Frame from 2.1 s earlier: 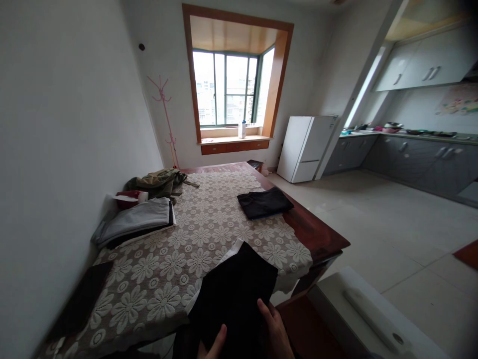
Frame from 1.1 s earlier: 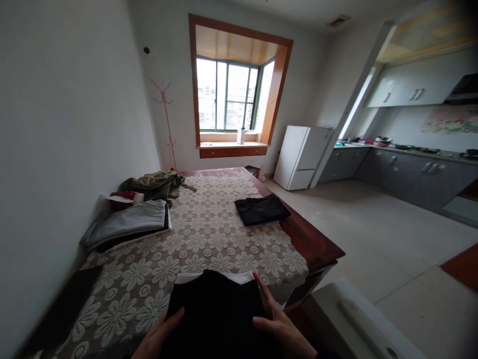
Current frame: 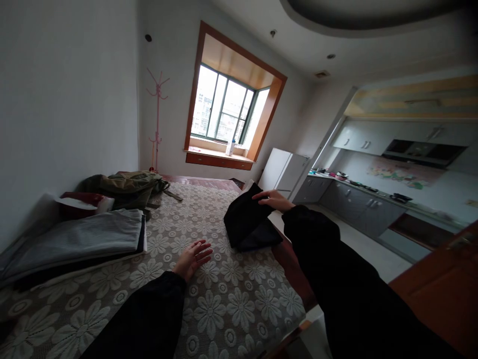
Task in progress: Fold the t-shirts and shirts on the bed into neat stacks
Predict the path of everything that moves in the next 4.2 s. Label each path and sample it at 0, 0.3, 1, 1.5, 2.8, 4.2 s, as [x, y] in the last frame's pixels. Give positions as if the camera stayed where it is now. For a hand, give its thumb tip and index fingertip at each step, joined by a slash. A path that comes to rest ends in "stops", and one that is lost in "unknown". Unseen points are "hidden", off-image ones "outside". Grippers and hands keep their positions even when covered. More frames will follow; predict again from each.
black shirt with white trim: [246, 213] [250, 218] [253, 225] stops
right hand: [259, 203]/[253, 200] [264, 207]/[258, 204] [273, 219]/[267, 215] [272, 228]/[267, 217] [270, 227]/[266, 214] [235, 220]/[232, 219]

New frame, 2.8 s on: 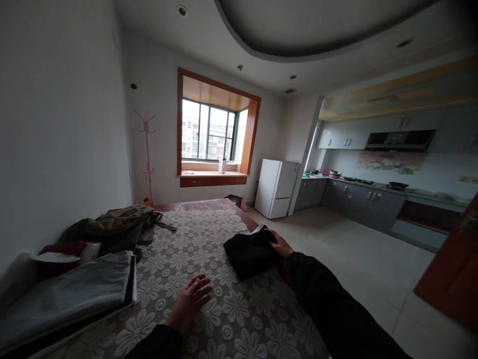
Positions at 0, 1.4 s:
right hand: [272, 244]/[265, 230] [234, 242]/[232, 242]

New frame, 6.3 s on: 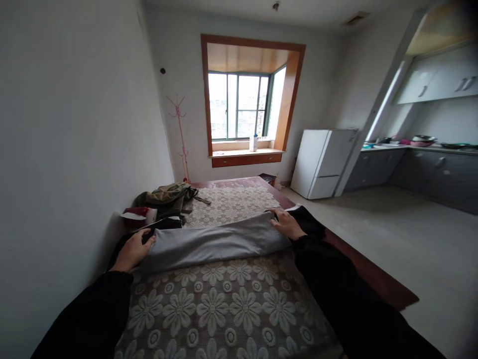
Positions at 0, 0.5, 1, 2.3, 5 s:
grey t-shirt: [213, 243] [215, 242] [216, 242] [218, 277] [220, 333]
left hand: [153, 236]/[150, 230] [159, 234]/[158, 226] [158, 231]/[158, 230] [156, 242]/[155, 243] unknown
right hand: [273, 220]/[269, 210] [269, 219]/[268, 211] [271, 217]/[270, 215] [278, 221]/[279, 225] outside

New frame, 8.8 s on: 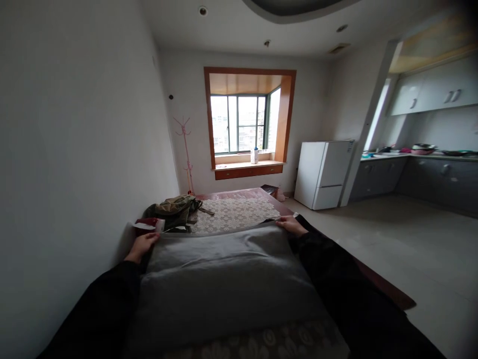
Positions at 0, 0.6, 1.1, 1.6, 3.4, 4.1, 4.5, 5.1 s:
grey t-shirt: [223, 279] [223, 281] [222, 278] [224, 283] hidden outside [222, 311] [221, 315]
right hand: [272, 220]/[276, 224] [270, 224]/[271, 225] [296, 264]/[295, 254] [317, 303]/[317, 298] unknown

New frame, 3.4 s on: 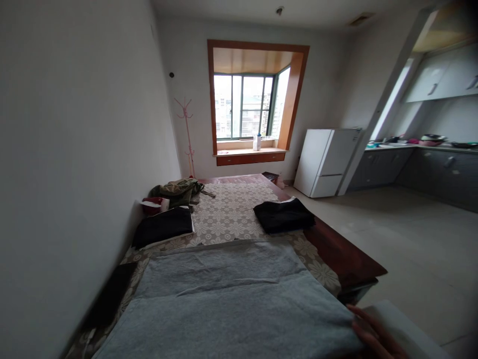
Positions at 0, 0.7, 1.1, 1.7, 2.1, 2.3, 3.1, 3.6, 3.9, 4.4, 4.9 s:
grey t-shirt: hidden [225, 305] [221, 273] stops

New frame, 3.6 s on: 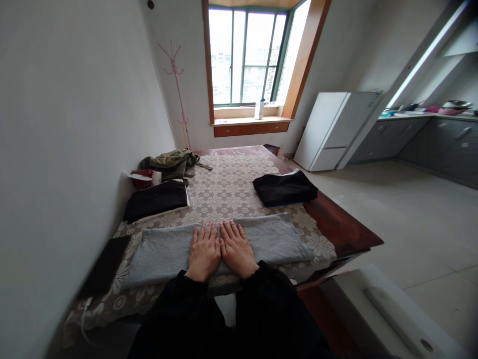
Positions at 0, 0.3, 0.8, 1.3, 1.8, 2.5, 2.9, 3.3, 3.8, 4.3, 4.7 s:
left hand: [217, 241]/[218, 225] [217, 241]/[218, 225] [212, 240]/[207, 225] [197, 240]/[190, 225] [180, 241]/[174, 228] [173, 244]/[166, 229] [173, 244]/[166, 229] [174, 247]/[169, 232] [175, 293]/[170, 268] [179, 290]/[168, 276] [180, 293]/[169, 274]
right hand: [221, 241]/[220, 225] [221, 241]/[220, 225] [222, 239]/[226, 223] [237, 236]/[240, 219] [263, 231]/[264, 217] [270, 231]/[272, 216] [269, 231]/[272, 217] [269, 232]/[269, 218] [267, 272]/[271, 249] [270, 274]/[275, 260] [271, 273]/[274, 259]

